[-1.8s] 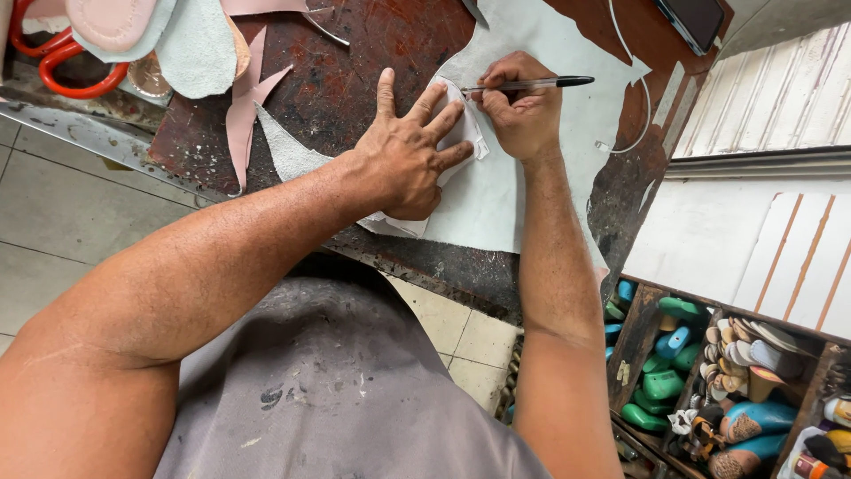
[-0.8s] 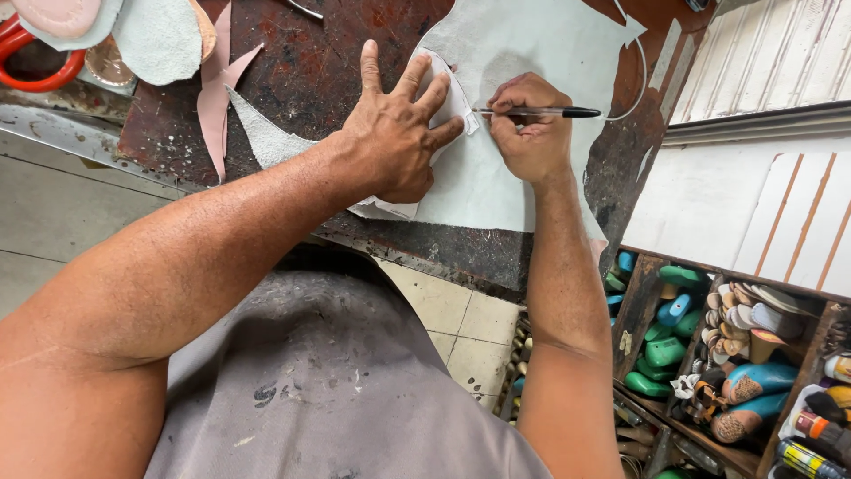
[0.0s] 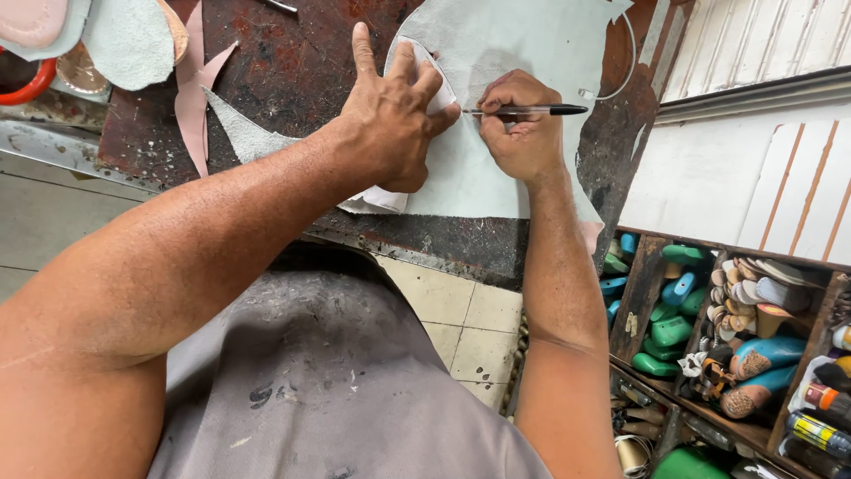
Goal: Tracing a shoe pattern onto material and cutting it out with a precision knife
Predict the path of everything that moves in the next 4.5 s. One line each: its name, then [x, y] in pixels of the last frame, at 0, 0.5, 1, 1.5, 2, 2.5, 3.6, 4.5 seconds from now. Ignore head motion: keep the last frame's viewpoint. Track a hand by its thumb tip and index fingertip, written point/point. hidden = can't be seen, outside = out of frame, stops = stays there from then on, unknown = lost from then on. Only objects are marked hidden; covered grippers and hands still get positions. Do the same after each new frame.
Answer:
clear ballpoint pen with black cap: [525, 110] [524, 119] [519, 134] [520, 138] [515, 147] [498, 161] [469, 208] [449, 228]
left hand: [425, 159]/[455, 110] [414, 144]/[455, 111] [405, 188]/[452, 110] [401, 194]/[453, 110] [403, 194]/[453, 110] [402, 192]/[452, 109] [390, 200]/[452, 105] [378, 205]/[455, 105]
right hand: [490, 112]/[486, 113] [493, 122]/[486, 116] [484, 128]/[482, 122] [485, 128]/[486, 125] [482, 136]/[480, 130] [463, 150]/[460, 147] [436, 204]/[431, 200] [415, 221]/[410, 222]

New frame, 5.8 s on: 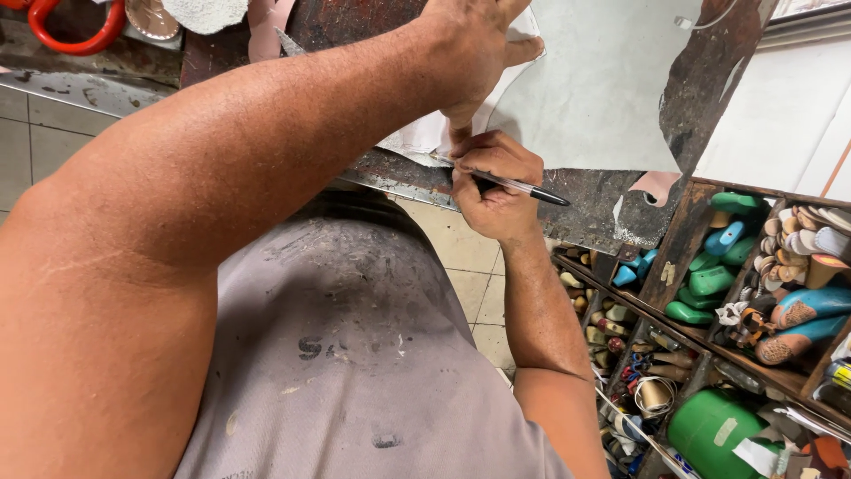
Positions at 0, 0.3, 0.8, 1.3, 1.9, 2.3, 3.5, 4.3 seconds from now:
clear ballpoint pen with black cap: [505, 182] [495, 182] [494, 180] [463, 182] [428, 182] [419, 181] [452, 174] [422, 187]
left hand: [459, 163]/[537, 41] [456, 136]/[527, 32] [391, 147]/[490, 74] [376, 151]/[489, 77] [375, 148]/[493, 77] [376, 143]/[490, 78] [374, 149]/[480, 76] [408, 127]/[478, 72]
right hand: [458, 167]/[459, 168] [449, 165]/[446, 165] [448, 168]/[453, 167] [418, 159]/[423, 163] [391, 152]/[394, 154] [383, 152]/[387, 154] [423, 148]/[416, 142] [390, 155]/[390, 162]

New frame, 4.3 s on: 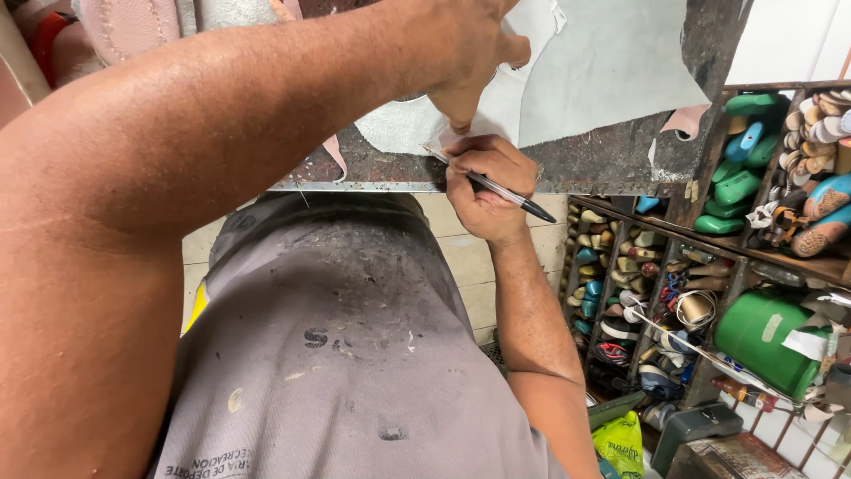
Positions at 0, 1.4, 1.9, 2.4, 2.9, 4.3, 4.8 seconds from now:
clear ballpoint pen with black cap: [489, 185] [570, 91] [577, 52] outside outside outside outside
white paper shoe pattern: [508, 73] [508, 73] [508, 73] [508, 73] [508, 73] [508, 73] [515, 51]
left hand: [457, 128]/[510, 55] [441, 149]/[510, 4] [444, 148]/outside [485, 59]/[515, 16] [450, 104]/[495, 10] [494, 37]/outside [483, 124]/[491, 65]
right hand: [453, 162]/[455, 169] [536, 76]/[536, 74] [532, 40]/[533, 34] outside outside outside outside

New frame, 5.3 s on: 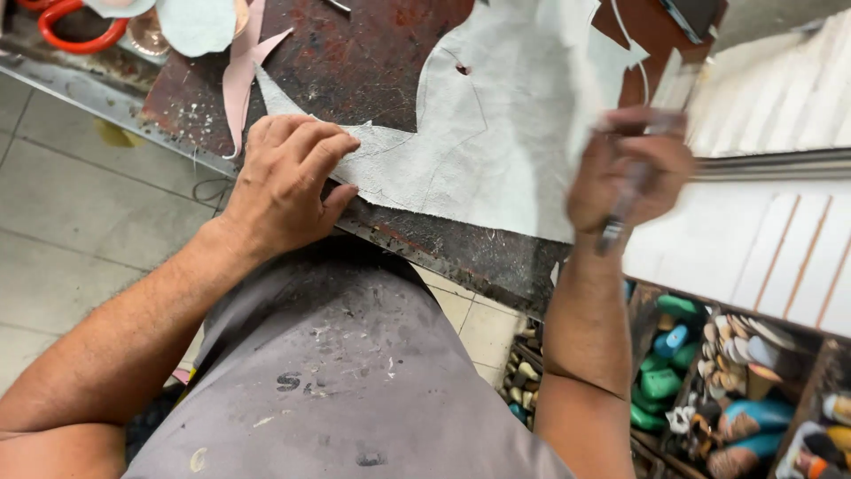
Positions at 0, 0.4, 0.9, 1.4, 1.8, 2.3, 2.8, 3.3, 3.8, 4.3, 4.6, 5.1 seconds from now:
clear ballpoint pen with black cap: [630, 189] [508, 187] [514, 186] [566, 194] [713, 211] [592, 203] [591, 202] [586, 203] [586, 201] [575, 204] [574, 202] [569, 217]
white paper shoe pattern: [580, 73] [504, 109] [507, 104] [516, 113] [573, 175] [499, 191] [502, 187] [505, 187] [499, 192] [484, 191] stops
large pale grey leather sheet: [512, 120] [512, 120] [512, 120] [512, 120] [512, 120] [512, 120] [512, 120] [512, 120] [489, 125] [474, 120] stops
left hand: [352, 188]/[352, 140] [362, 199]/[393, 182] [383, 198]/[400, 198] [393, 200]/[390, 200] [397, 200]/[421, 158] [434, 184]/[446, 134] [435, 195]/[450, 168] [410, 197]/[410, 159] [371, 152]/[377, 151] [451, 250]/[463, 214] [451, 253]/[460, 210] [448, 251]/[451, 211]
right hand: [611, 116]/[631, 145] [498, 173]/[496, 179] [505, 167]/[504, 176] [538, 169]/[556, 177] [644, 216]/[705, 198] [549, 200]/[577, 191] [549, 195]/[577, 190] [552, 197]/[571, 190] [548, 205]/[567, 191] [533, 206]/[558, 194] [533, 197]/[560, 188] [531, 197]/[557, 193]

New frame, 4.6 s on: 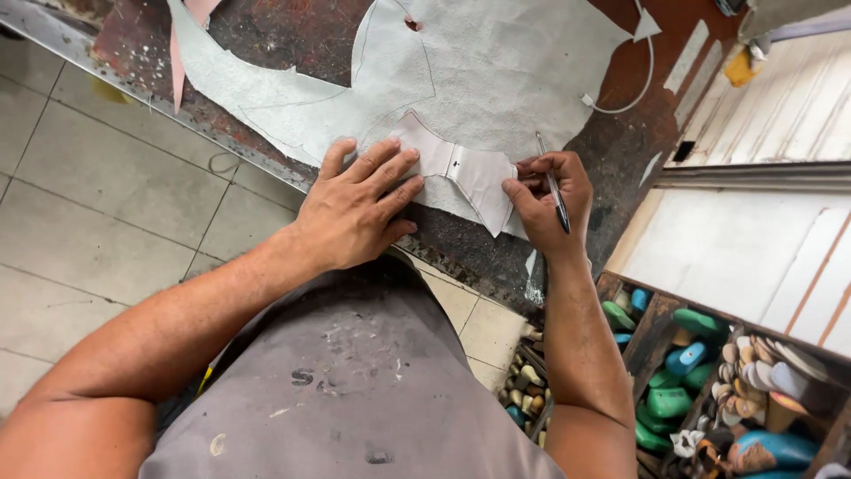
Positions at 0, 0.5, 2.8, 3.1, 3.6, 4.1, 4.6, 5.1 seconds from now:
clear ballpoint pen with black cap: [553, 184] [545, 199] outside outside [474, 25] [457, 48] [451, 67] [453, 68]
white paper shoe pattern: [455, 165] [446, 162] outside outside outside outside outside outside
right hand: [509, 175]/[539, 167] [506, 174]/[534, 172] outside outside [433, 52]/[458, 9] [418, 62]/[439, 37] [423, 66]/[437, 52] [422, 67]/[440, 53]

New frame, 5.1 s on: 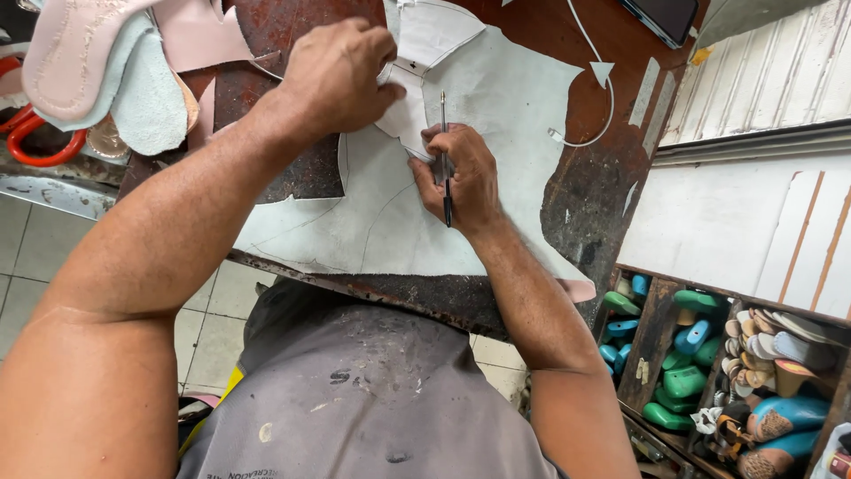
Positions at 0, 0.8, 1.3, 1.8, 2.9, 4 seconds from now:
clear ballpoint pen with black cap: [445, 160] [581, 259] [551, 268] [552, 267] [564, 276] [541, 292]
white paper shoe pattern: [411, 68] [399, 100] [412, 115] [437, 225] [450, 237] [463, 246]
left hand: [402, 85]/[383, 60] [396, 109]/[377, 100] [399, 123]/[395, 114] [393, 211]/[413, 205] [455, 289]/[469, 264] [486, 334]/[485, 267]
right hand: [415, 160]/[432, 152] [543, 240]/[572, 242] [520, 257]/[538, 257] [521, 255]/[543, 254] [532, 276]/[553, 268] [505, 292]/[533, 282]

